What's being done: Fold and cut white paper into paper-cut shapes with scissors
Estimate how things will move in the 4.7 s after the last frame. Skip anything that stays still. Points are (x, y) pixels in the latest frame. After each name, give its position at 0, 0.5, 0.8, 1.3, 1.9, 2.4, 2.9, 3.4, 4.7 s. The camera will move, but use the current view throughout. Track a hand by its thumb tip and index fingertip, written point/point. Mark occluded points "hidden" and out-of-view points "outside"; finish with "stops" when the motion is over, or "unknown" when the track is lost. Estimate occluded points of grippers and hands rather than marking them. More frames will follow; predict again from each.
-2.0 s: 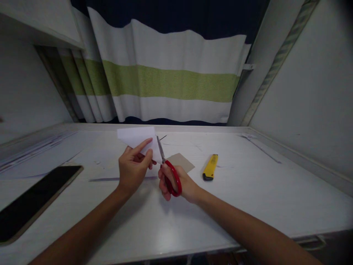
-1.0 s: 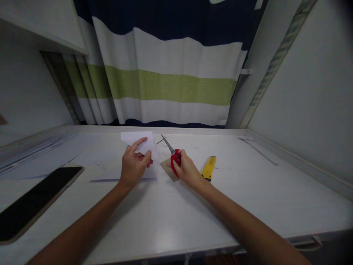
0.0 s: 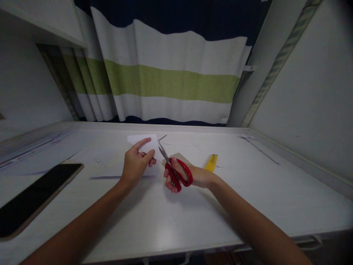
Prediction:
white paper piece: (148, 146) (153, 148) (154, 150) stops
red-handled scissors: (170, 163) (171, 162) (171, 162) (171, 162) (171, 162) (171, 162) (171, 162) (171, 162) (190, 144)
left hand: (156, 150)/(151, 138) (163, 155)/(156, 143) (164, 156)/(157, 144) (166, 157)/(158, 144) (165, 158)/(158, 145) (164, 158)/(157, 145) (164, 158)/(157, 145) (163, 158)/(157, 145) (163, 159)/(161, 148)
right hand: (171, 157)/(165, 178) (172, 155)/(169, 185) (173, 153)/(170, 185) (175, 153)/(159, 178) (173, 154)/(160, 180) (174, 153)/(166, 185) (173, 155)/(164, 184) (172, 154)/(163, 182) (184, 140)/(182, 152)

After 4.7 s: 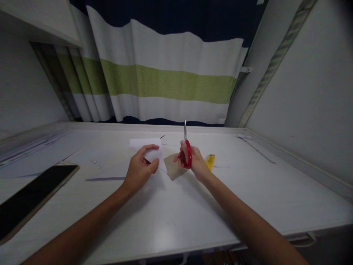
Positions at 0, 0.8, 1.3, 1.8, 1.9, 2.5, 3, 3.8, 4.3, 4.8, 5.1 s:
white paper piece: (153, 150) (162, 154) (156, 145) (152, 143) (151, 143) (151, 143) (156, 146) (158, 152) (164, 160) (161, 167) (166, 167)
red-handled scissors: (186, 145) (183, 147) (180, 148) (181, 143) (181, 144) (173, 159) (172, 163) (178, 171) stops
left hand: (160, 160)/(158, 149) (161, 156)/(160, 154) (154, 151)/(156, 144) (153, 151)/(153, 141) (152, 150)/(152, 140) (152, 150)/(150, 138) (156, 153)/(154, 141) (156, 152)/(145, 135) (164, 158)/(165, 156) (152, 148)/(155, 151) (155, 148)/(160, 154)
right hand: (181, 140)/(179, 153) (172, 153)/(177, 152) (179, 152)/(182, 158) (180, 149)/(182, 141) (181, 148)/(181, 142) (175, 153)/(167, 169) (173, 156)/(166, 175) (169, 159)/(167, 161) (168, 166)/(167, 166) (166, 173)/(164, 172) (170, 169)/(169, 168)

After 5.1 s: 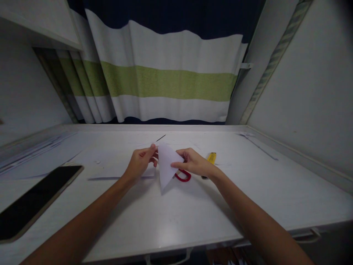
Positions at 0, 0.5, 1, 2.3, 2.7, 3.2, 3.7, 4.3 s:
white paper piece: (167, 165) (171, 158) (176, 162) (174, 167) (174, 170) (176, 165) (167, 166) (171, 169)
left hand: (156, 147)/(161, 153) (162, 152)/(162, 153) (159, 158)/(162, 154) (168, 163)/(168, 169) (168, 164)/(168, 169) (167, 165)/(168, 170) (162, 155)/(162, 159) (166, 161)/(158, 169)
right hand: (172, 167)/(171, 167) (172, 156)/(171, 159) (178, 155)/(171, 153) (172, 158)/(168, 160) (170, 162)/(167, 164) (177, 154)/(178, 158) (171, 157)/(172, 160) (171, 156)/(175, 161)

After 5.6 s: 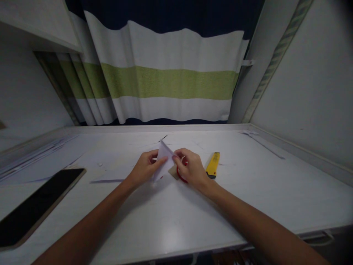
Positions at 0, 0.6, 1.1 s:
white paper piece: (163, 160) (162, 148) (152, 148)
left hand: (169, 159)/(170, 158) (161, 155)/(161, 143) (153, 152)/(152, 138)
right hand: (174, 157)/(172, 157) (183, 165)/(188, 167) unknown

